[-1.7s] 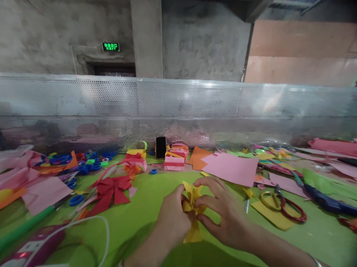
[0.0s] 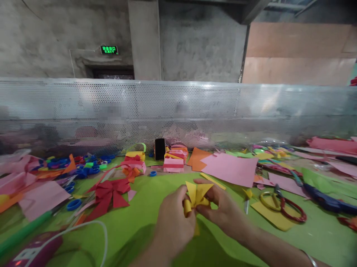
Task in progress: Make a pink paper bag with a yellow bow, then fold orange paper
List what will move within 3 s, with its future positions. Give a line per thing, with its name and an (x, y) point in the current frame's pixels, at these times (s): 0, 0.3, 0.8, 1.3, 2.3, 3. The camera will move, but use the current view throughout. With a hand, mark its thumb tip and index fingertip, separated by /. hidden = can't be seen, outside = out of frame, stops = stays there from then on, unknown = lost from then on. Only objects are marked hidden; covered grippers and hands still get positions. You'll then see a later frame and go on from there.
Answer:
left hand: (190, 210)/(193, 206) (195, 209)/(200, 202) (198, 204)/(197, 196) (197, 203)/(197, 195) (197, 206)/(197, 201) (198, 203)/(196, 190)
right hand: (198, 207)/(193, 184) (201, 205)/(194, 182) (200, 203)/(197, 206) (197, 203)/(194, 202) (199, 211)/(200, 209) (199, 207)/(200, 206)

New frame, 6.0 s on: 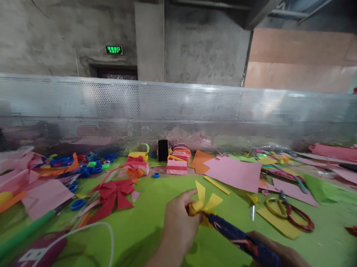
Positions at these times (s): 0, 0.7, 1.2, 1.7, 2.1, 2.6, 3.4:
left hand: (199, 218)/(197, 190) (197, 219)/(197, 191) (198, 218)/(195, 190) (198, 215)/(194, 189) (195, 212)/(196, 191) (200, 215)/(200, 192) (201, 216)/(203, 195)

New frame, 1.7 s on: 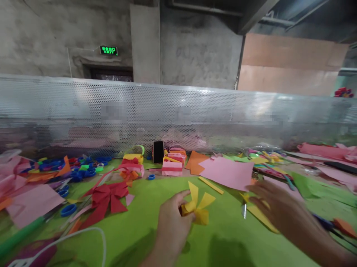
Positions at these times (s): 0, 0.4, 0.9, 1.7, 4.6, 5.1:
yellow paper bow: (197, 206) (192, 203) (194, 205) (198, 207) hidden (187, 197)
left hand: (192, 216)/(189, 191) (189, 214)/(191, 192) (194, 216)/(194, 194) (195, 218)/(197, 196) unknown

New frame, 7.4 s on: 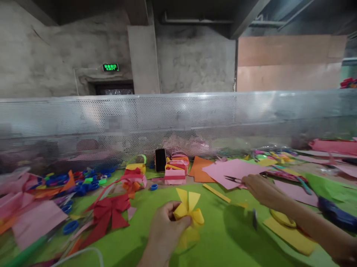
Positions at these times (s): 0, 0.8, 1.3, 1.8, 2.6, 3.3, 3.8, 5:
yellow paper bow: (189, 213) (186, 210) (189, 211) (189, 211) (192, 216) (208, 223) (211, 226) (189, 205)
small metal thread snips: (235, 179) (204, 215) (204, 217) (205, 216) (213, 193) (215, 213) (217, 202) (232, 195)
left hand: (191, 218)/(187, 207) (192, 218)/(187, 205) (196, 221)/(191, 207) (197, 221)/(192, 207) (198, 222)/(192, 207) (203, 232)/(198, 197) (213, 234)/(201, 211) (191, 205)/(188, 197)
right hand: (245, 184)/(243, 190) (214, 219)/(208, 216) (215, 221)/(210, 216) (216, 220)/(210, 215) (219, 200)/(217, 204) (213, 230)/(211, 210) (213, 214)/(208, 199) (190, 216)/(189, 215)

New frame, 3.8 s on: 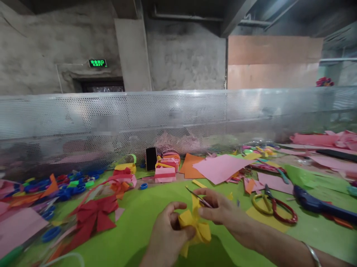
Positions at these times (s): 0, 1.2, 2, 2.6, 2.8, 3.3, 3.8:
yellow paper bow: (195, 222) (174, 204) (168, 213) (165, 207) (164, 207) (169, 209) (173, 210)
small metal thread snips: (200, 199) (215, 190) (215, 190) (215, 190) (215, 190) (215, 190) (209, 190)
left hand: (197, 230)/(187, 209) (174, 203)/(174, 195) unknown
right hand: (195, 211)/(193, 196) (174, 214)/(174, 213) (178, 221)/(189, 228) (183, 214)/(187, 214) (186, 210)/(179, 202) (179, 220)/(186, 227) (207, 195)/(200, 186)

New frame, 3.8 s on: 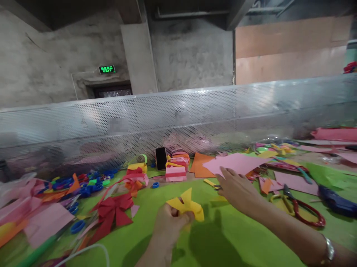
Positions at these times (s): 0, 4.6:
yellow paper bow: (187, 207) (196, 216)
left hand: (195, 211)/(186, 202) (195, 223)/(193, 199)
right hand: (220, 193)/(212, 184) (193, 214)/(182, 184)

